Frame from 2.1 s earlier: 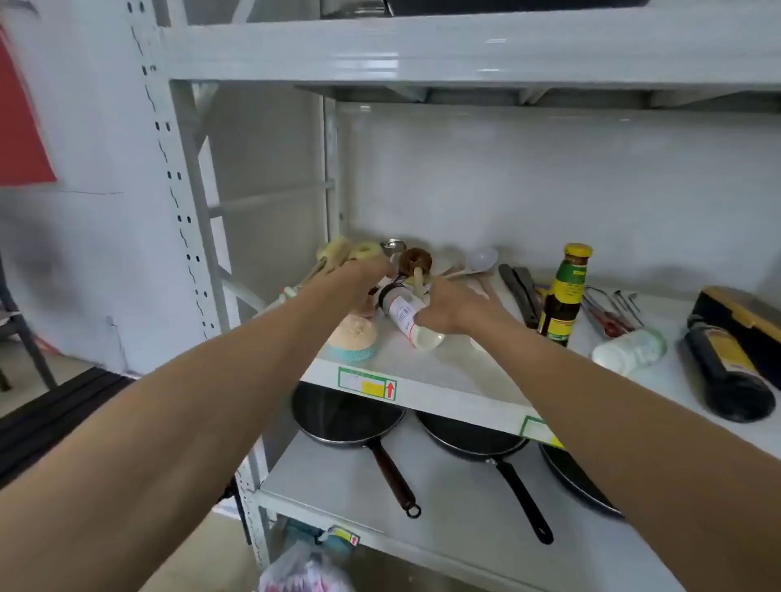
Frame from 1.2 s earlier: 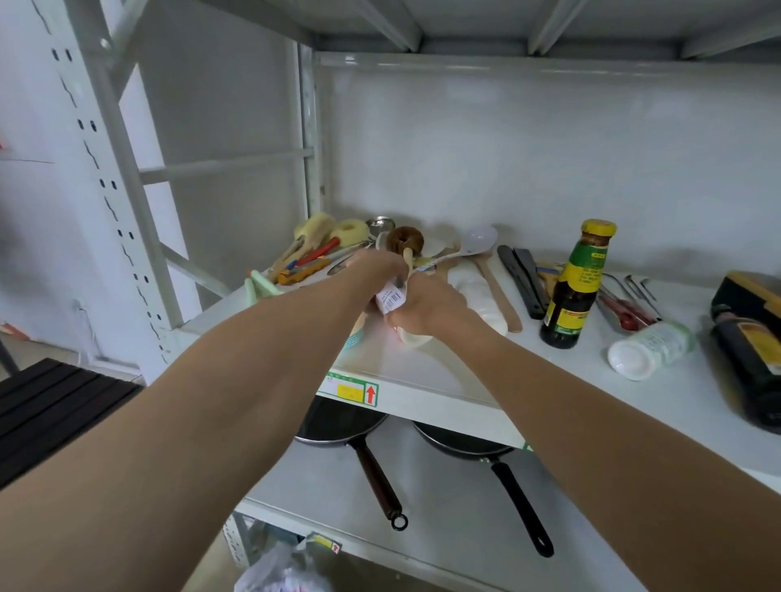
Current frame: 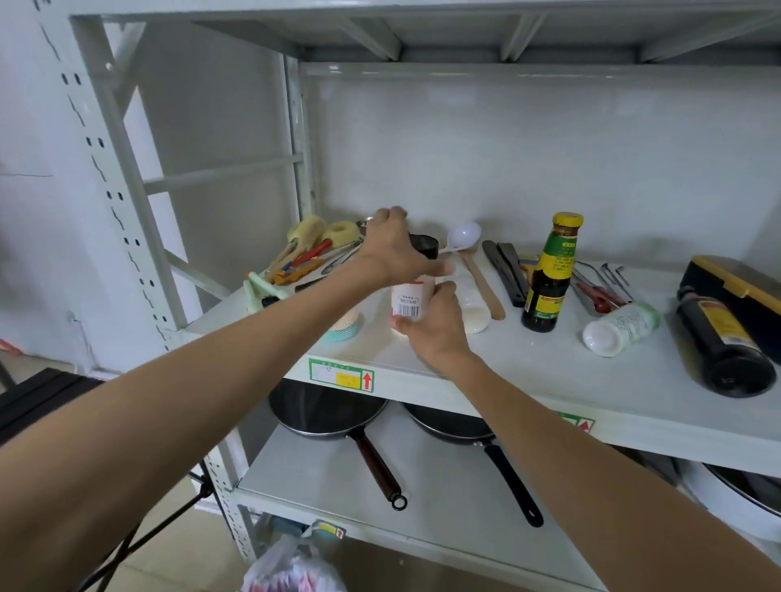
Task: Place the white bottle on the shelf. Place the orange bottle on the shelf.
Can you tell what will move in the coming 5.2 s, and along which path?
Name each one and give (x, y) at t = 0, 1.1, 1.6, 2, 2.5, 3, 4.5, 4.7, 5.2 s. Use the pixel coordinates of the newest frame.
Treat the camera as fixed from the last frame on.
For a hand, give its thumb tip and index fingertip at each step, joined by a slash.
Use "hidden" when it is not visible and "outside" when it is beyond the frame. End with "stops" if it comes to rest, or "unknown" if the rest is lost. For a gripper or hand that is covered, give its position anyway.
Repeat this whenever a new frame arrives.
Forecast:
small white bottle with orange label: (469, 302) (469, 302) (469, 302) (469, 302) (469, 302) (469, 302) (493, 313) (492, 309) (489, 307)
left hand: (450, 265)/(408, 221) (415, 233)/(402, 252) (394, 239)/(418, 240) (391, 241)/(416, 237) (407, 225)/(412, 227) (492, 333)/(464, 313) (492, 340)/(457, 309) (497, 343)/(457, 302) (488, 335)/(457, 305)
right hand: (387, 319)/(428, 291) (382, 318)/(427, 291) (392, 318)/(413, 284) (389, 310)/(414, 282) (452, 295)/(443, 281) (473, 255)/(477, 260) (461, 293)/(487, 262) (478, 286)/(479, 258) (475, 282)/(481, 258)

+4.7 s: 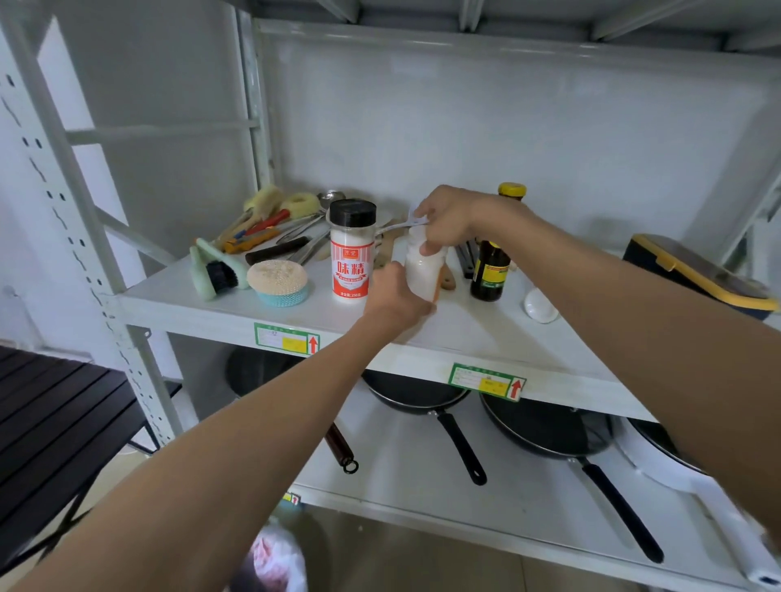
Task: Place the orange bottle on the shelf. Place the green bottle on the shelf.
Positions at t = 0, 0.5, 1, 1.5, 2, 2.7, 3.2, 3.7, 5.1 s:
left hand: (442, 308)/(406, 270) (434, 302)/(406, 273) (440, 298)/(410, 282) (439, 299)/(410, 281) (430, 297)/(411, 275) (426, 299)/(416, 275) (436, 296)/(415, 265) (429, 277)/(415, 244) (487, 179)/(513, 180)
right hand: (422, 250)/(426, 225) (419, 247)/(427, 225) (404, 247)/(424, 212) (411, 243)/(431, 224) (417, 237)/(429, 216) (412, 235)/(431, 214) (414, 232)/(427, 213) (520, 196)/(522, 218) (484, 238)/(497, 235)

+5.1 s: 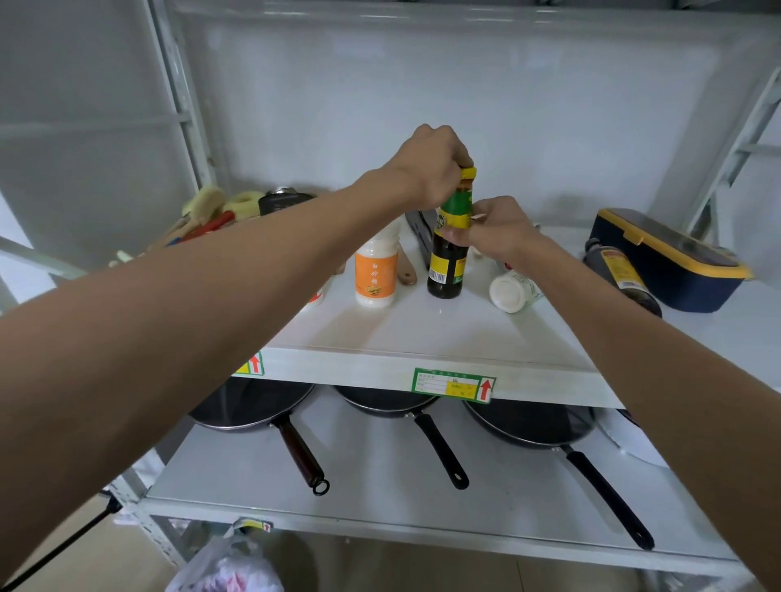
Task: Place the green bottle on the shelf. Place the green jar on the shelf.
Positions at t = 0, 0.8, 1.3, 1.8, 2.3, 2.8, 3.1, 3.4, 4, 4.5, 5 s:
green and white shaker jar: (516, 290) (516, 290) (516, 290) (516, 290) (516, 290) (516, 290) (516, 290) (516, 290) (549, 279) (537, 280) (532, 266)
left hand: (434, 159)/(465, 159) (448, 159)/(459, 154) (439, 159)/(456, 156) (453, 159)/(455, 153) (451, 164)/(461, 158) (448, 171)/(467, 164) (450, 172)/(467, 160) (455, 172)/(468, 149) (530, 280)/(515, 257) (532, 297)/(503, 268) (519, 298)/(490, 276)
right hand: (439, 226)/(454, 221) (443, 241)/(460, 213) (448, 248)/(452, 217) (445, 248)/(456, 222) (432, 244)/(452, 218) (454, 250)/(451, 224) (459, 251)/(446, 227) (505, 237)/(495, 202) (549, 242)/(564, 249) (531, 255)/(549, 258) (521, 233)/(553, 218)

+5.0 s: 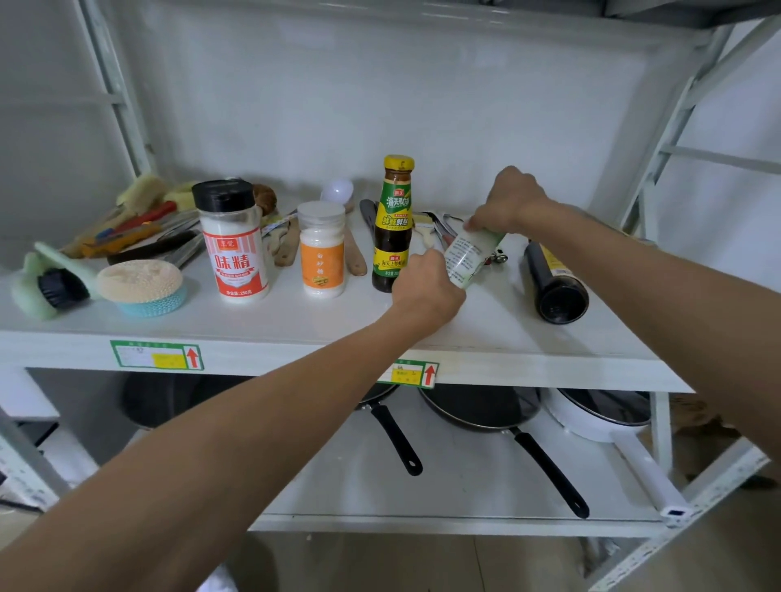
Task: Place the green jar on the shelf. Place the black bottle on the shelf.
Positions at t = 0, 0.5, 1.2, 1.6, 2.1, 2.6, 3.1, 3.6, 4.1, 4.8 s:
tall black soy sauce bottle with yellow and red label: (555, 280) (555, 280) (555, 280) (555, 280) (555, 280) (555, 280) (570, 264) (560, 266) (561, 236) (584, 223)
left hand: (462, 286)/(435, 265) (473, 291)/(439, 278) (477, 294)/(439, 264) (463, 293)/(448, 271) (459, 291)/(448, 269) (517, 286)/(486, 271) (597, 284)/(552, 270) (595, 285)/(561, 280) (579, 299)/(549, 282) (569, 306)/(535, 285)
right hand: (463, 223)/(491, 208) (445, 238)/(471, 219) (475, 232)/(461, 219) (463, 230)/(475, 221) (457, 229)/(480, 217) (537, 205)/(559, 217) (529, 252)/(553, 247) (526, 252)/(548, 240) (530, 217)/(570, 201) (553, 214)/(615, 188)

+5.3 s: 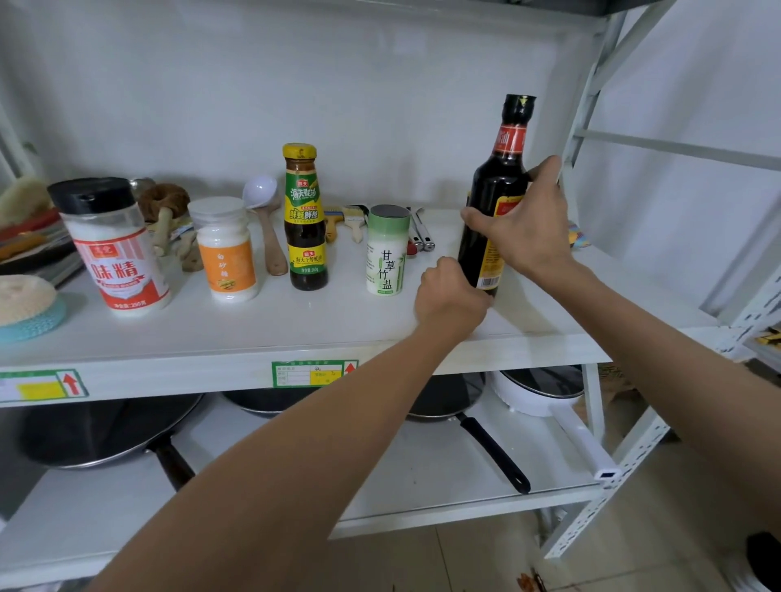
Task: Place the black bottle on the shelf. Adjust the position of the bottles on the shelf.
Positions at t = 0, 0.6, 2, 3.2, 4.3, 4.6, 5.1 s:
left hand: (491, 292)/(455, 273) (498, 279)/(462, 257) (494, 284)/(469, 255) (504, 283)/(453, 259) (516, 278)/(457, 249) (493, 282)/(445, 240) (231, 311)/(202, 283)
right hand: (467, 209)/(524, 182) (453, 173)/(519, 156) (511, 180)/(508, 157) (506, 163)/(500, 160) (514, 155)/(513, 154) (534, 177)/(533, 153) (404, 249)/(380, 237)

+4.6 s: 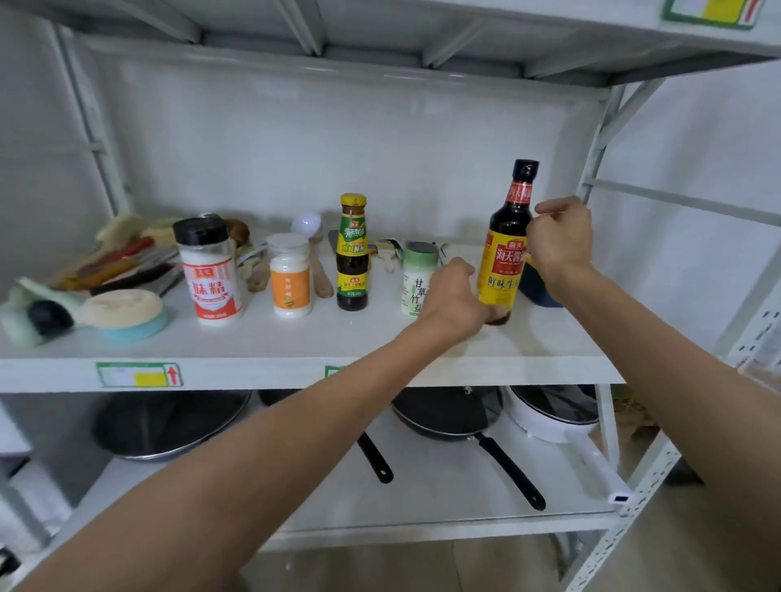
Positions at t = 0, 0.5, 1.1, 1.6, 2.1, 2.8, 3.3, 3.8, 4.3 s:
green-labelled sauce bottle with yellow cap: (353, 253) (353, 253) (353, 253) (353, 253) (353, 253) (353, 253) (350, 251) (376, 256) (377, 258)
green and white shaker jar: (419, 278) (419, 278) (419, 278) (419, 278) (419, 278) (464, 276) (460, 280) stops
tall black soy sauce bottle with yellow and red label: (506, 247) (506, 247) (504, 243) (541, 245) stops
left hand: (506, 306)/(466, 271) (300, 321)/(278, 299) (293, 309)/(253, 291) (284, 325)/(247, 302) (281, 318)/(247, 292) (290, 312)/(261, 296) (305, 301)/(278, 286) (305, 296)/(275, 278) (214, 309)/(168, 287)
right hand: (539, 225)/(538, 205) (434, 277)/(416, 268) (476, 288)/(520, 274) (511, 289)/(554, 273) (422, 301)/(459, 276) (444, 299)/(474, 288) (332, 286)/(373, 267) (358, 296)/(376, 280) (301, 319)/(326, 290)

